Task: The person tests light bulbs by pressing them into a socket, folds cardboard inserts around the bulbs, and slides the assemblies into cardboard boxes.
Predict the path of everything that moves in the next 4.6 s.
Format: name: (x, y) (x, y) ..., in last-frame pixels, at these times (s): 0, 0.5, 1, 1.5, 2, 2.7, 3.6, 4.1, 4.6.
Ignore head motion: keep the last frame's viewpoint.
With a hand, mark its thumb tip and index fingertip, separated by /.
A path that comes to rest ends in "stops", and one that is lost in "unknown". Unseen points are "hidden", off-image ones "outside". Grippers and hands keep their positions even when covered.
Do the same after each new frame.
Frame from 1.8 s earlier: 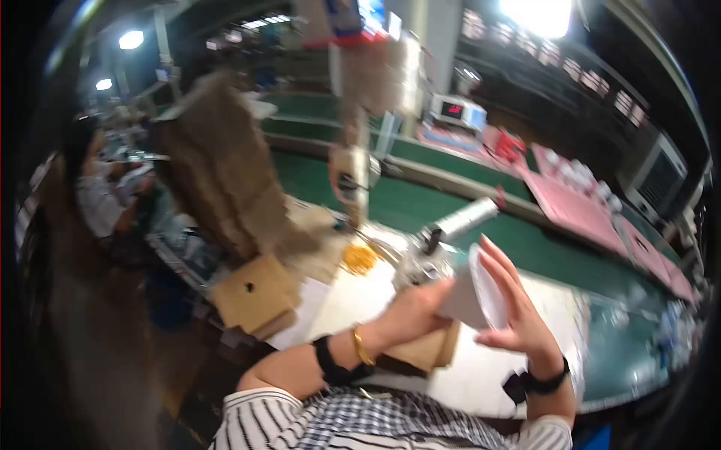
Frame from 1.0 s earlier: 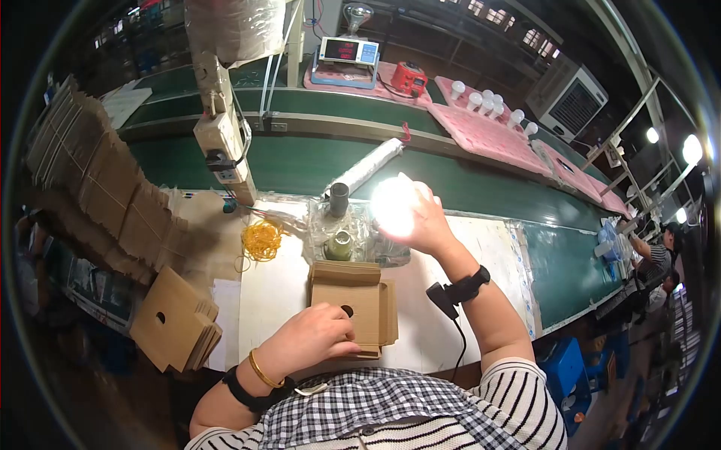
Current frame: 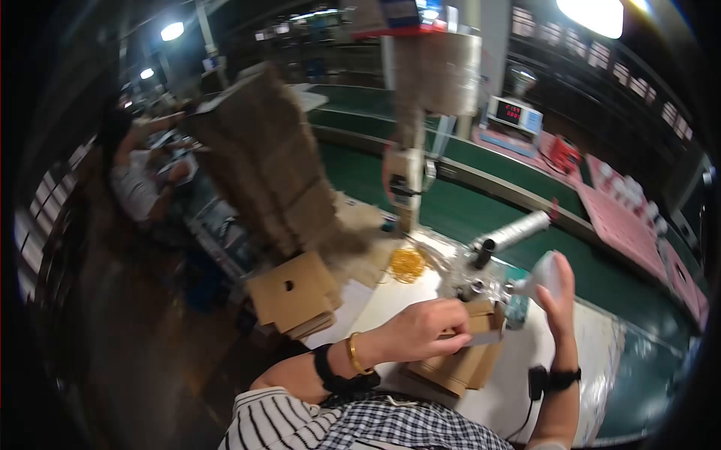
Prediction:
white reflector light bulb: (542, 279) (581, 326) (562, 246) (481, 217) (261, 178) stops
cardboard insert with hole: (471, 332) (536, 315) (548, 217) (480, 189) (256, 154) stops
left hand: (463, 338)/(458, 331) (527, 281)/(530, 291) (523, 260)/(530, 244) (457, 197)/(459, 189) (399, 272)/(399, 265) (377, 272)/(376, 270) (403, 283)/(401, 279) (382, 351)/(373, 353) (382, 352)/(371, 354)
right hand: (538, 292)/(556, 256) (598, 316)/(595, 279) (588, 302)/(582, 277) (538, 315)/(550, 304) unknown

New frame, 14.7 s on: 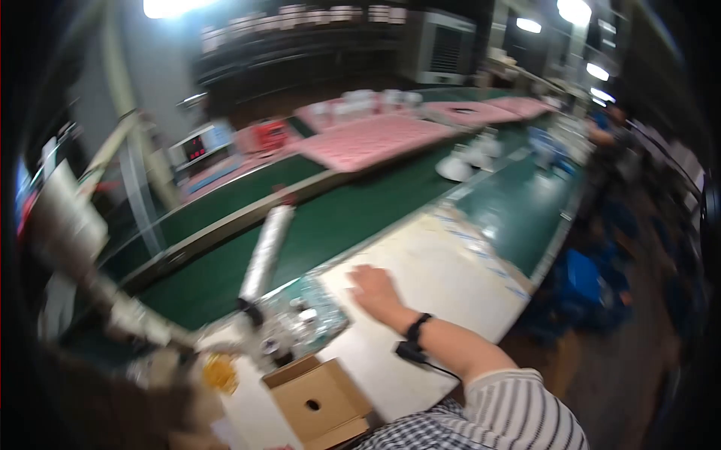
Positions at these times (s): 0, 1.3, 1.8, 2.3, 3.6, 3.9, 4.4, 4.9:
white reflector light bulb: (454, 166) hidden hidden hidden (414, 183) (418, 187) (263, 380) (268, 441)

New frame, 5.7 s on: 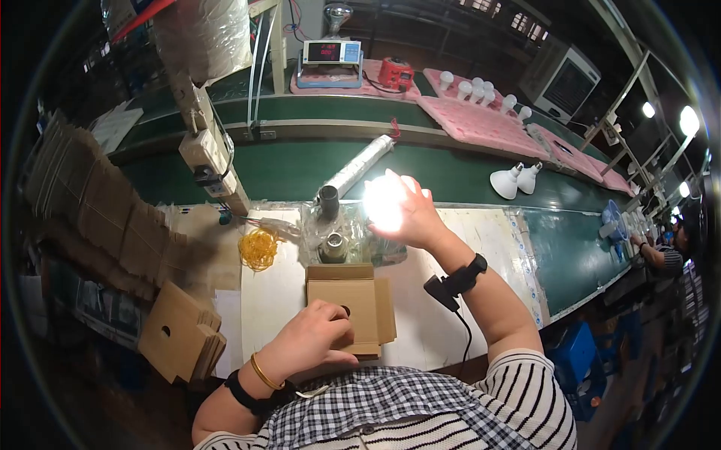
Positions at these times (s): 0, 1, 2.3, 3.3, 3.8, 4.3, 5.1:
white reflector light bulb: (385, 204) (386, 204) hidden (255, 165) stops
white reflector light bulb: (506, 182) (506, 182) (425, 168) (381, 201) (381, 202) (378, 200) (312, 151)
cardboard insert with hole: (348, 309) (304, 236) (182, 154) stops
cardboard insert with hole: hidden (347, 312) (347, 312) (352, 311) (348, 310) (358, 294) (316, 124)
left hand: (354, 358)/(346, 336) (289, 268)/(284, 266) (341, 159)/(343, 150) (353, 338)/(345, 324) (348, 347)/(345, 337) (351, 329)/(347, 323) (309, 134)/(309, 131)
right hand: (376, 230)/(372, 188) (376, 228)/(375, 184) (473, 163)/(471, 158) (377, 228)/(374, 183) (376, 226)/(372, 184) (380, 228)/(378, 183) (431, 149)/(438, 135)

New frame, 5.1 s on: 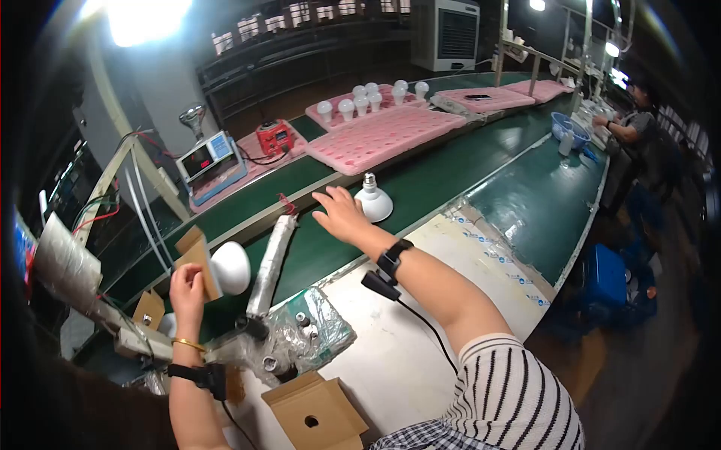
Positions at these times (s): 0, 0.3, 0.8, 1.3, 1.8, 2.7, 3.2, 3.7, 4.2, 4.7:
white reflector light bulb: (229, 269) (215, 298) (163, 331) stops
white reflector light bulb: (373, 201) (363, 207) (264, 340) (279, 322) (276, 322) (278, 320) (306, 346) (300, 312) (222, 287) (177, 354)
cardboard insert with hole: (197, 264) (195, 274) (162, 310) stops
cardboard insert with hole: (313, 418) (313, 418) (313, 418) (313, 418) (309, 423) (306, 425) (228, 398) (245, 309) (201, 267) (159, 336)
left hand: (199, 276)/(198, 272) (192, 285)/(190, 278) (291, 356)/(280, 329) (282, 409)/(273, 395) outside outside/(314, 449) (228, 420)/(232, 416) (252, 326)/(247, 310) (205, 272)/(207, 267) (171, 441)/(173, 439)
right hand: (315, 215)/(316, 193) (360, 187)/(358, 182) (296, 342)/(267, 284) (289, 340)/(261, 296) (288, 340)/(262, 303) (287, 338)/(264, 301) (322, 347)/(307, 276) (333, 301)/(324, 256) (351, 299)/(351, 286) (356, 294)/(353, 285)

